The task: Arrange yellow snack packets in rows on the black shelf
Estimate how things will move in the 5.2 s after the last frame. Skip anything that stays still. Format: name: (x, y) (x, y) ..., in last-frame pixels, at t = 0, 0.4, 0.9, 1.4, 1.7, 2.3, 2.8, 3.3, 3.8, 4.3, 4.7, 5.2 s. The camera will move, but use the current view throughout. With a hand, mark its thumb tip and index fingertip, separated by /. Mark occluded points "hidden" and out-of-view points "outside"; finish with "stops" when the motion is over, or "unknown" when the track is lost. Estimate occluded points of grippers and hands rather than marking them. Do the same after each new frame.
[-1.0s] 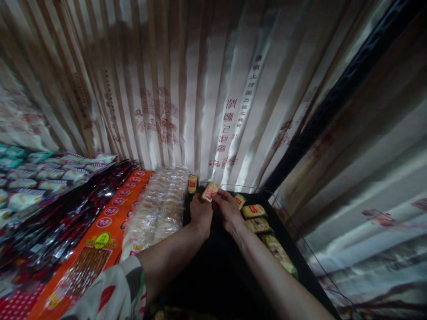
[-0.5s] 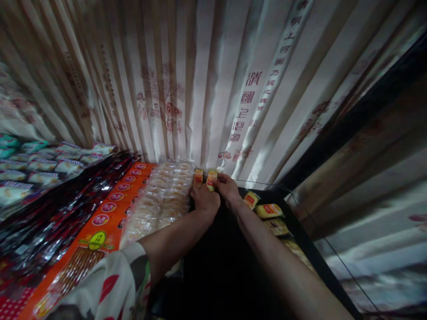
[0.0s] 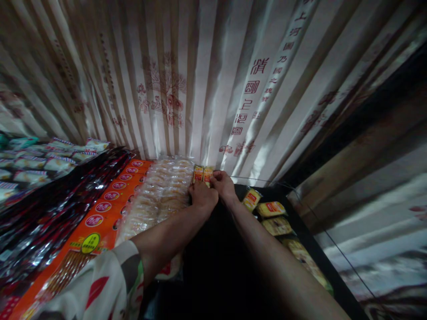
yellow snack packet: (251, 199) (251, 199) (248, 203) (239, 195) (229, 185) (222, 180) stops
yellow snack packet: hidden hidden (257, 240) (257, 240) (257, 240) (257, 240) (257, 240) (257, 240) (254, 234) (240, 243) (233, 234) (215, 188)
left hand: (210, 191)/(213, 190) (212, 194)/(214, 186) (240, 215)/(239, 203) (235, 200)/(240, 197) (226, 188)/(231, 180) (220, 190)/(219, 180) (212, 190)/(211, 182) (231, 212)/(230, 201) (241, 241)/(236, 219) (234, 258)/(232, 234) (231, 248)/(228, 240) (215, 201)/(209, 193)
right hand: (210, 178)/(211, 175) (215, 177)/(214, 175) (261, 202)/(246, 191) (244, 203)/(242, 193) (232, 196)/(229, 189) (222, 183)/(225, 184) (219, 182)/(222, 184) (259, 201)/(256, 197) (259, 247)/(271, 244) (255, 250)/(240, 242) (242, 244)/(240, 236) (220, 199)/(219, 195)

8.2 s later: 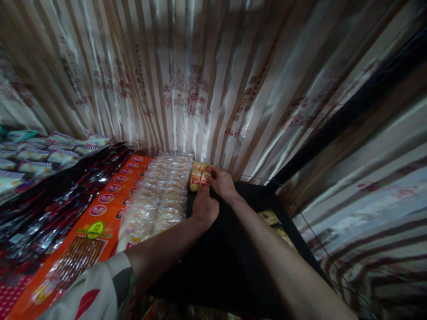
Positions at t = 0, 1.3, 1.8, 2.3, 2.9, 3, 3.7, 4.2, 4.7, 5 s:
yellow snack packet: (269, 217) (263, 221) (245, 209) (235, 207) (229, 203) (227, 202) (218, 181) (216, 180) stops
left hand: (210, 199)/(209, 184) (237, 220)/(237, 209) (233, 218)/(232, 211) (225, 207)/(224, 194) (223, 198)/(217, 190) (222, 197)/(218, 189) (216, 193)/(216, 186) (211, 195)/(214, 187) stops
right hand: (208, 176)/(207, 172) (261, 219)/(257, 207) (245, 216)/(242, 208) (231, 204)/(232, 202) (233, 198)/(226, 204) (232, 202)/(226, 206) (219, 185)/(218, 182) (216, 182)/(218, 175) stops

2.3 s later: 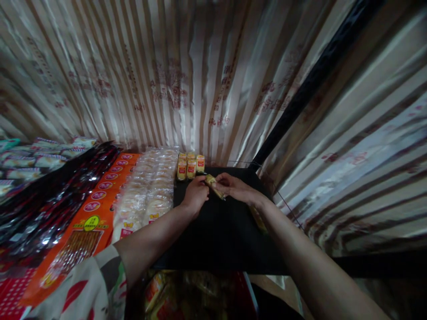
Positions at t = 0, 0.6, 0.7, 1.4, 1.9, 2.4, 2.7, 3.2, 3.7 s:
yellow snack packet: (216, 187) (211, 184) (210, 184) (203, 167) stops
yellow snack packet: (258, 220) (258, 220) (258, 220) (258, 220) (258, 220) (258, 220) (258, 220) (244, 222) (229, 223)
left hand: (208, 188)/(208, 178) (207, 181)/(202, 175) (206, 180)/(203, 174) (201, 178)/(202, 172) (197, 181)/(200, 173) (197, 181)/(200, 173) (196, 181)/(200, 174) (215, 197)/(219, 191) (218, 224)/(220, 205)
right hand: (212, 184)/(215, 184) (215, 179)/(210, 187) (213, 183)/(210, 188) (205, 171)/(204, 168) (202, 168)/(204, 163) (201, 167)/(204, 160) (202, 168)/(205, 162) (244, 199)/(245, 189) (235, 229)/(226, 215)

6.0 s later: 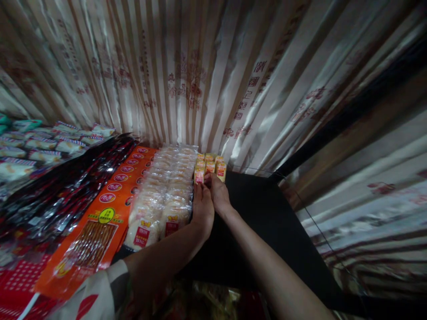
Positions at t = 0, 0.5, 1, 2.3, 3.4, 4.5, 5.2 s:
right hand: (205, 184)/(203, 181) (205, 184)/(203, 180) (208, 172)/(204, 163) (208, 185)/(204, 176) (209, 183)/(201, 175) (217, 174)/(225, 166) (222, 169)/(226, 163)

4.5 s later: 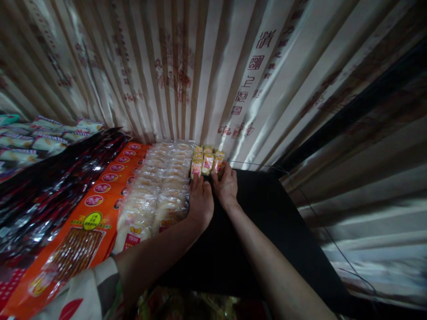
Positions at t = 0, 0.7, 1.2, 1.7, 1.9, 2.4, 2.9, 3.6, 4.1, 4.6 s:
yellow snack packet: hidden hidden hidden hidden (175, 278) (178, 284) (202, 235) (198, 179) stops
left hand: (206, 184)/(206, 177) (207, 186)/(208, 179) (224, 268)/(239, 257) outside/(161, 306) outside/(162, 314) outside (206, 296)/(206, 273) (214, 195)/(210, 185) unknown
right hand: (215, 171)/(224, 162) (221, 166)/(225, 159) (237, 233)/(239, 212) outside/(181, 301) outside/(178, 300) outside (222, 315)/(214, 279) (209, 190)/(204, 186) unknown

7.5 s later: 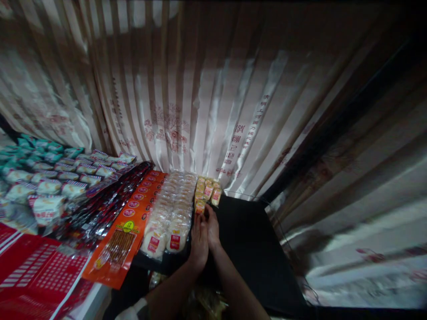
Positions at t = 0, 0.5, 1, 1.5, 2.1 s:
right hand: (203, 214)/(204, 205) (200, 211)/(199, 204) (201, 213)/(202, 206) (202, 203)/(203, 196) (207, 202)/(207, 195)

